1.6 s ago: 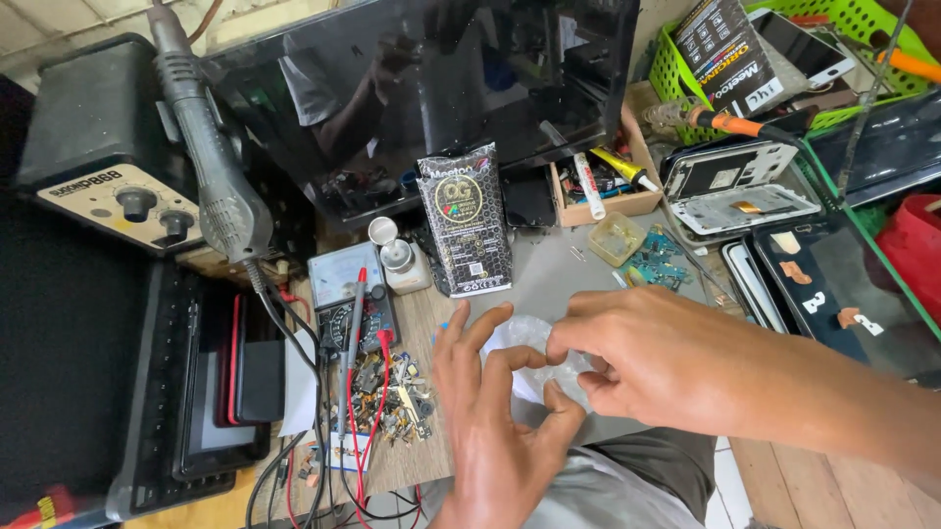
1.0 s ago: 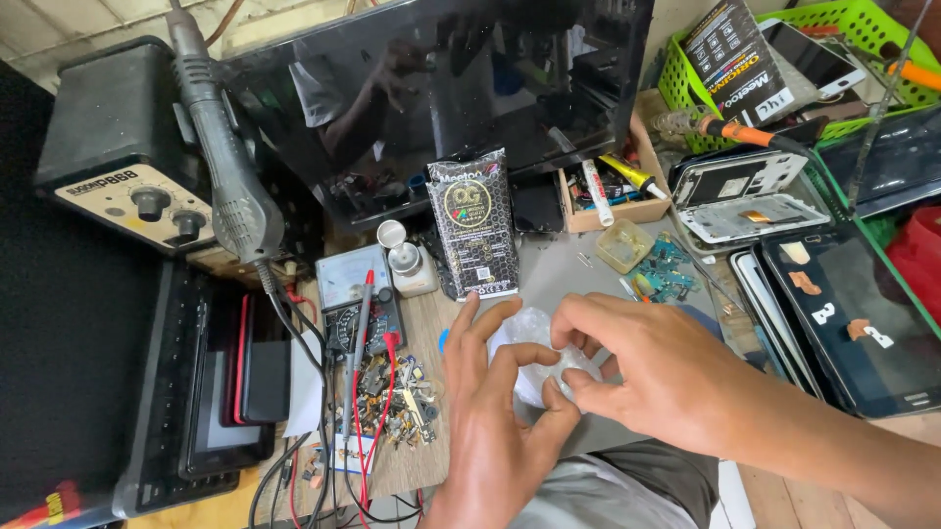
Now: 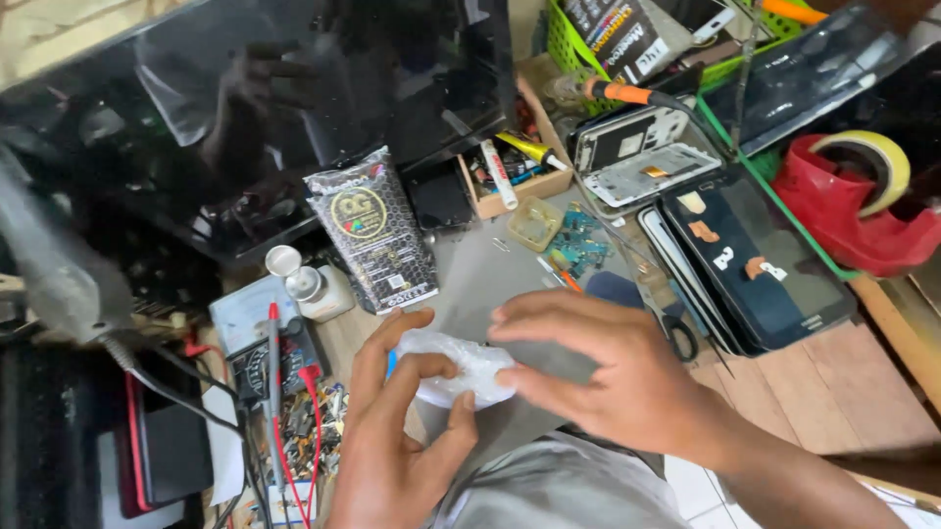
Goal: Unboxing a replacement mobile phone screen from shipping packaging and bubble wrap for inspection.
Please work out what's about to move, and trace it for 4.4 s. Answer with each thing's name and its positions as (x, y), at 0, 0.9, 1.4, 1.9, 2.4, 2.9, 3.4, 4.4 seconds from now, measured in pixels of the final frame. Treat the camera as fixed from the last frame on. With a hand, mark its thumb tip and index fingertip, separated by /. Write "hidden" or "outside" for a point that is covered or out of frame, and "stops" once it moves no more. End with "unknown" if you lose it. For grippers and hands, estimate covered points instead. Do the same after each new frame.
clear bubble wrap: (457, 369) (471, 371) (474, 368) (475, 376) (484, 374) (478, 370) (486, 369) (490, 373)
white phone screen package: (457, 373) (471, 375) (474, 372) (476, 379) (484, 377) (478, 373) (487, 371) (491, 376)
black-handled scissors: (659, 312) (653, 308) (683, 324) (624, 418) (620, 414) (611, 410) (608, 398) (659, 329)
left hand: (467, 398)/(457, 383) (479, 394)/(460, 379) (481, 393)/(465, 372) (482, 393)/(463, 377) (488, 394)/(467, 378) (487, 389)/(465, 367) (497, 388)/(475, 364) (539, 403)/(467, 373)
right hand: (512, 362)/(504, 329) (672, 347)/(667, 293) (711, 370)/(676, 313) (649, 412)/(602, 395) (640, 427)/(593, 393) (627, 423)/(581, 389) (640, 404)/(600, 373) (664, 360)/(657, 311)

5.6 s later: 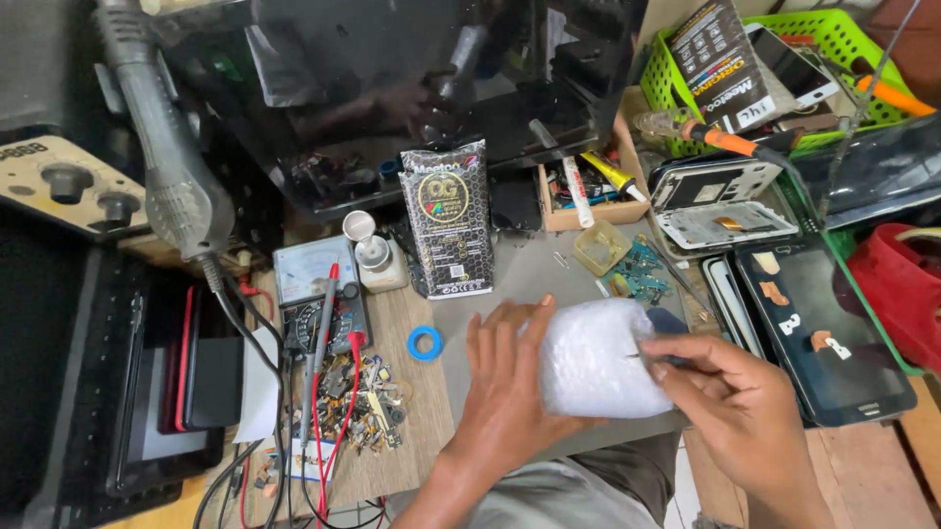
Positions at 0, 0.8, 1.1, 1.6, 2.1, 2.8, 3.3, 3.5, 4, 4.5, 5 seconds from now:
clear bubble wrap: (603, 360) (559, 334) (542, 346) (552, 334) (562, 357) (531, 340) (537, 375) (534, 378) (530, 372) (534, 366) (537, 357)
white phone screen package: (603, 360) (562, 333) (545, 347) (555, 335) (562, 358) (531, 340) (537, 375) (534, 378) (530, 372) (534, 366) (539, 357)
black-handled scissors: hidden hidden (711, 360) (711, 360) (711, 360) (711, 360) (711, 360) (701, 374) (724, 381) (570, 458) (567, 458)
left hand: (605, 412)/(550, 303) (463, 337)/(430, 313) (471, 345)/(438, 333) (475, 342)/(448, 295) (507, 371)/(472, 322) (480, 355)/(485, 338) (500, 378)/(523, 351) (496, 376)/(519, 350) (504, 371)/(507, 365) (511, 365)/(509, 368) (517, 369)/(513, 372)
right hand: (657, 372)/(641, 346) (651, 349)/(644, 320) (626, 360)/(613, 327) (647, 338)/(646, 343) (616, 358)/(652, 345) (587, 395)/(620, 328) (646, 387)/(647, 364) (715, 413)/(712, 373) (723, 425)/(742, 367) (592, 486)/(573, 468) (585, 482)/(570, 469)

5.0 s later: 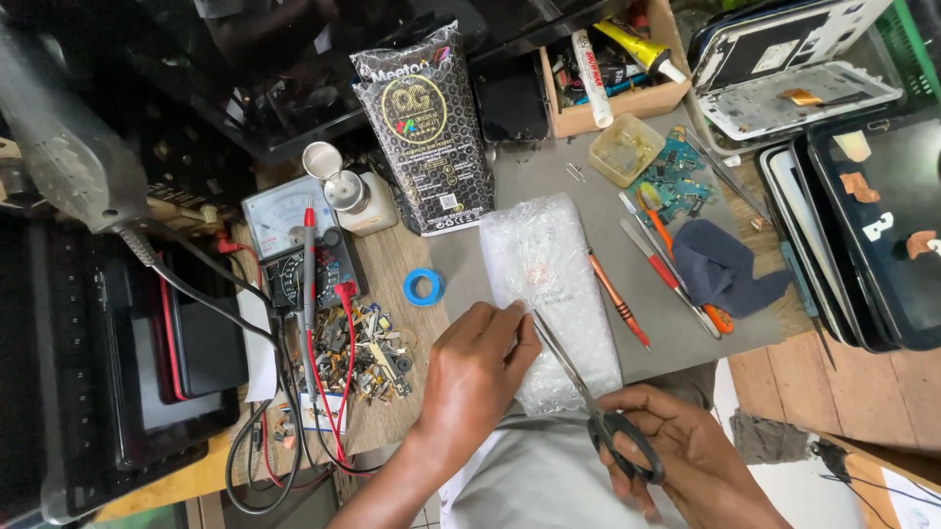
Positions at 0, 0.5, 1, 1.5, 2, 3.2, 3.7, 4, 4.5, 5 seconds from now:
clear bubble wrap: (548, 301) (549, 304) (552, 300) (552, 302) (552, 303) (552, 304) (552, 303) (558, 301) (578, 301) (601, 294)
white phone screen package: (551, 301) (552, 304) (555, 300) (555, 302) (555, 303) (558, 304) (562, 302) (567, 299) (611, 286) (622, 281)
black-handled scissors: (591, 406) (582, 393) (582, 387) (579, 387) (577, 390) (609, 409) (789, 307) (767, 284) (778, 306) (778, 306)
left hand: (525, 317)/(521, 321) (527, 321)/(524, 329) (526, 329)/(514, 314) (524, 326)/(522, 306) (519, 327)/(523, 313) (526, 320)/(500, 318) (527, 326)/(470, 274) (519, 326)/(476, 278) (535, 314)/(520, 264) (591, 307)/(501, 237)
right hand: (613, 428)/(597, 411) (604, 427)/(587, 394) (609, 419)/(586, 389) (602, 420)/(582, 388) (588, 423)/(577, 388) (632, 449)/(616, 405) (775, 342)/(787, 317) (776, 329)/(767, 306) (620, 338)/(633, 249) (669, 324)/(685, 258)

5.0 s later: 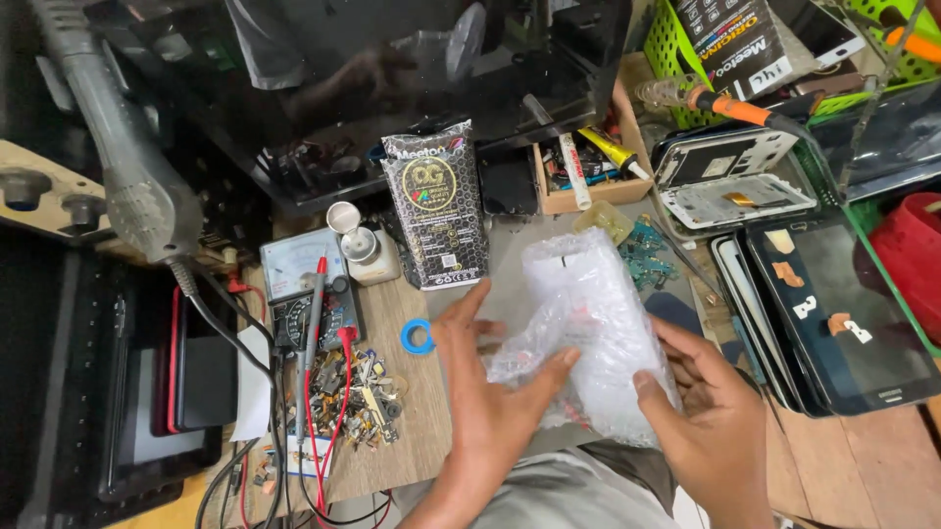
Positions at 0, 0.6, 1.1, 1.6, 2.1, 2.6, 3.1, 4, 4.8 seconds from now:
clear bubble wrap: (581, 345) (554, 370) (553, 374) (558, 328) (499, 341) (505, 343) (441, 357) (422, 300) (474, 351)
white phone screen package: (598, 335) (581, 360) (617, 362) (586, 355) (539, 402) (516, 385) (476, 382) (512, 380) (549, 388)
left hand: (572, 355)/(498, 290) (491, 333)/(496, 308) (487, 313)/(478, 309) (494, 399)/(473, 350) (523, 412)/(507, 383) (425, 366)/(481, 333) (429, 373)/(446, 405) (461, 390)/(441, 361) (452, 340)/(430, 324)
right hand: (638, 376)/(650, 320) (630, 383)/(630, 308) (678, 382)/(649, 328) (639, 375)/(633, 323) (587, 397)/(535, 361) (541, 393)/(527, 348) (499, 431)/(499, 360) (548, 420)/(528, 328) (581, 413)/(552, 337)

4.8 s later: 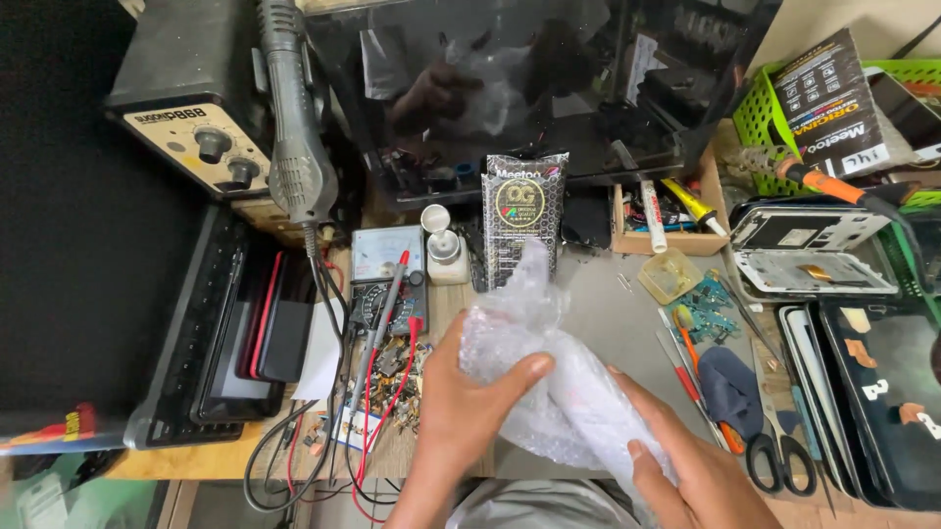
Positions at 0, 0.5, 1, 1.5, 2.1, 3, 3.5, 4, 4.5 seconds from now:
clear bubble wrap: (541, 360) (499, 377) (562, 435) (533, 376) (529, 409) (429, 430) (437, 445) (290, 433) outside
white phone screen package: (603, 411) (610, 428) (617, 391) (578, 368) (594, 413) (519, 399) (540, 402) (521, 368) (552, 367)
left hand: (530, 344)/(508, 326) (465, 306)/(486, 309) (550, 409)/(566, 354) (559, 408)/(527, 368) (534, 405)/(512, 354) (443, 464)/(437, 352) (441, 503)/(452, 393) (277, 475)/(252, 437) (94, 448)/outside
right hand: (632, 441)/(612, 365) (636, 475)/(605, 413) (638, 413)/(632, 344) (589, 429)/(589, 365) (631, 375)/(554, 354) (525, 416)/(508, 380) (548, 422)/(520, 381) (540, 385)/(517, 345) (573, 380)/(548, 371)

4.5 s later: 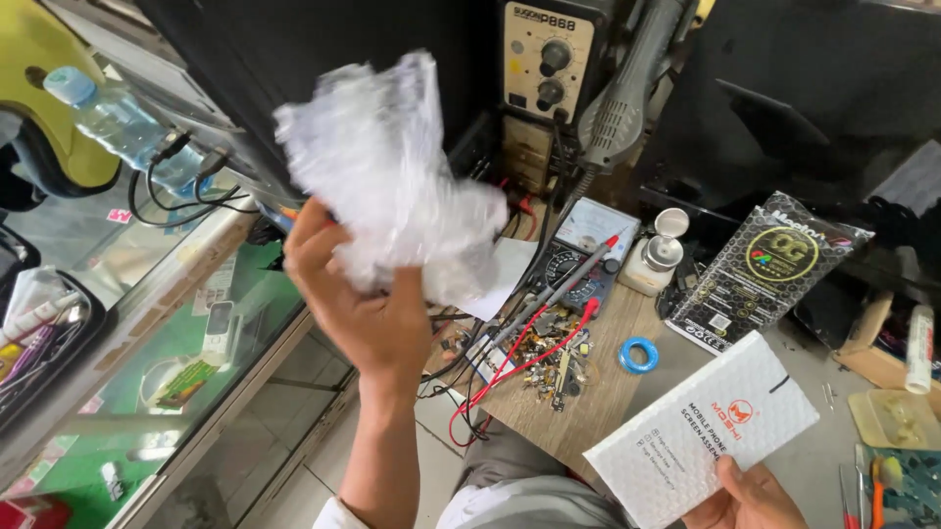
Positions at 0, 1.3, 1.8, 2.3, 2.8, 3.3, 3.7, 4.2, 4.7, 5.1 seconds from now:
clear bubble wrap: (390, 176) (284, 232) (308, 273) (308, 273) (308, 273) hidden hidden hidden hidden hidden
white phone screen package: (703, 429) (693, 435) (723, 438) (723, 401) (767, 494) (755, 477) (764, 484) (772, 481) (805, 491) (809, 489)
left hand: (386, 267)/(335, 253) (267, 237)/(285, 240) (260, 314)/(243, 307) (777, 497)/(682, 335) outside/(778, 423) outside/(759, 446) outside/(776, 464) outside/(775, 476) outside/(800, 477) outside/(807, 476)
right hand: (725, 455)/(691, 429) (716, 462)/(696, 418) (741, 458)/(729, 417) (720, 452)/(729, 429) outside/(811, 484) outside outside outside outside outside

